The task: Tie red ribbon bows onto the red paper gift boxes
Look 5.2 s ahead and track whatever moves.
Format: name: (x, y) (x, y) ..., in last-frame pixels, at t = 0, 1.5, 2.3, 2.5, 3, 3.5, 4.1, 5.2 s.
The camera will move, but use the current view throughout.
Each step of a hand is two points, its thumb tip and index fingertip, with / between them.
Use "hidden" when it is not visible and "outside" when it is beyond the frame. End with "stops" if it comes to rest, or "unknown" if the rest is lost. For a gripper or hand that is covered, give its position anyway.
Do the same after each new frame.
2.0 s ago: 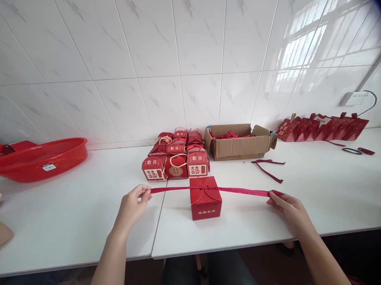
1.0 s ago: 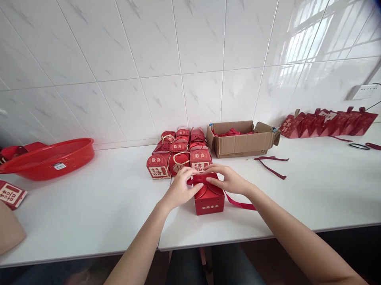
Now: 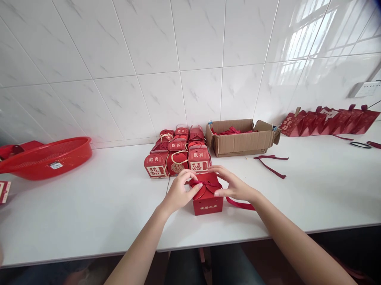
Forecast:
red satin ribbon: (207, 185) (207, 187) (210, 185) (209, 185) (201, 181) (198, 182) (205, 179) (204, 183)
left hand: (201, 184)/(198, 184) (192, 182)/(177, 190) (211, 173)/(212, 179) (208, 172)/(207, 173) (194, 180)/(186, 190) (207, 169)/(209, 168) (201, 181)/(202, 179) (196, 181)/(201, 184)
right hand: (213, 193)/(207, 173) (234, 192)/(235, 200) (211, 178)/(208, 173) (209, 180)/(209, 187) (205, 176)/(206, 182) (202, 185)/(200, 189) (202, 179)/(206, 182) (204, 180)/(204, 185)

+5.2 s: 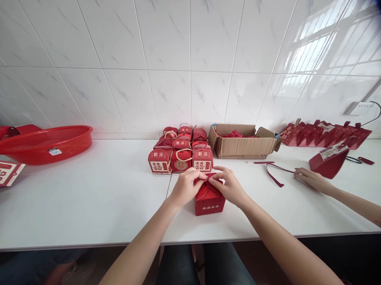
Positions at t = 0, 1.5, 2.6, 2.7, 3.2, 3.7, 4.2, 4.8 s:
red satin ribbon: (209, 180) (213, 190) (212, 189) (212, 189) (209, 190) (211, 192) (211, 191) (211, 189)
left hand: (202, 178)/(206, 181) (204, 184)/(208, 186) (201, 185)/(206, 183) (201, 185)/(206, 182) (198, 185)/(203, 186) (205, 186)/(203, 189) (209, 183)/(204, 189) (207, 182)/(201, 188)
right hand: (209, 178)/(208, 183) (215, 181)/(208, 175) (220, 187)/(207, 186) (221, 187)/(205, 186) (224, 187)/(207, 186) (216, 186)/(210, 177) (219, 187)/(207, 175) (213, 176)/(211, 179)

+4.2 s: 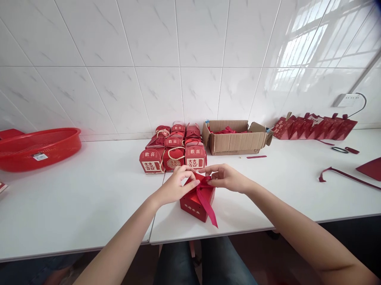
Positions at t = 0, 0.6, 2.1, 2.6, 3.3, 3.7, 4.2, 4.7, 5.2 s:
square red gift box: (197, 199) (198, 198) (197, 202) (201, 204) (202, 204) stops
left hand: (199, 181)/(195, 187) (198, 180)/(192, 186) (202, 182)/(190, 189) (207, 188)/(191, 189) (206, 187)/(195, 191) (203, 180)/(195, 191) (201, 182)/(193, 192) stops
right hand: (209, 184)/(198, 173) (203, 174)/(202, 177) (207, 173)/(205, 173) (202, 170)/(206, 174) (204, 173)/(208, 179) (203, 188)/(202, 189) (204, 190)/(202, 191) (204, 189)/(203, 191) (209, 181)/(204, 181)

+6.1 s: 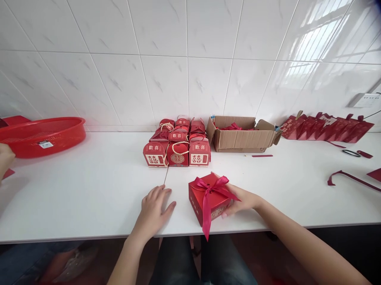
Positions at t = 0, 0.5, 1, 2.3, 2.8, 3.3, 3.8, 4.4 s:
square red gift box: (210, 199) (216, 199) (284, 176) (325, 144) (325, 144) (325, 144) hidden hidden
red satin ribbon: (210, 190) (219, 202) (291, 167) (328, 140) (328, 140) hidden hidden hidden
right hand: (227, 222)/(208, 182) (226, 209)/(223, 171) (280, 186)/(303, 175) (290, 96)/(302, 81) (247, 128)/(244, 126) (240, 140)/(241, 135) (241, 141)/(241, 138) (246, 135)/(245, 133)

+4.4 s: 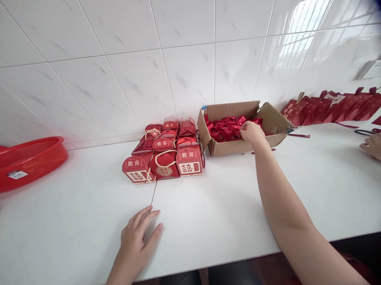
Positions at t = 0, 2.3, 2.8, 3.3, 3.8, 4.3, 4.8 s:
red satin ribbon: (242, 123) hidden hidden (297, 207) (229, 240) stops
red gift box with cord handle: (190, 161) (194, 170) (192, 171) (190, 172) (191, 172) (191, 174) (194, 179)
left hand: (158, 226)/(159, 215) (187, 168)/(183, 154) (173, 164)/(168, 151) (166, 180)/(172, 182) (186, 177)/(189, 165) (183, 175)/(183, 160) (183, 173)/(184, 162)

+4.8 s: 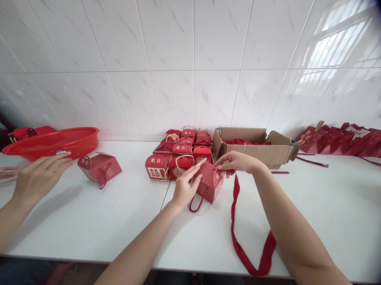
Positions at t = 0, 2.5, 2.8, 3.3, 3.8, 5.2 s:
red satin ribbon: (237, 242) (259, 207) (228, 185) (232, 188) (234, 192) hidden
red gift box with cord handle: (210, 182) (210, 187) (212, 189) (215, 193) (216, 197) (212, 192)
left hand: (200, 176)/(201, 166) (203, 179)/(203, 169) (205, 181)/(204, 170) (208, 185)/(208, 174) (210, 188)/(210, 176) (203, 181)/(201, 181)
right hand: (217, 169)/(214, 170) (266, 142)/(267, 138) (209, 164)/(208, 158) (208, 166)/(206, 162) (208, 169)/(206, 165) unknown

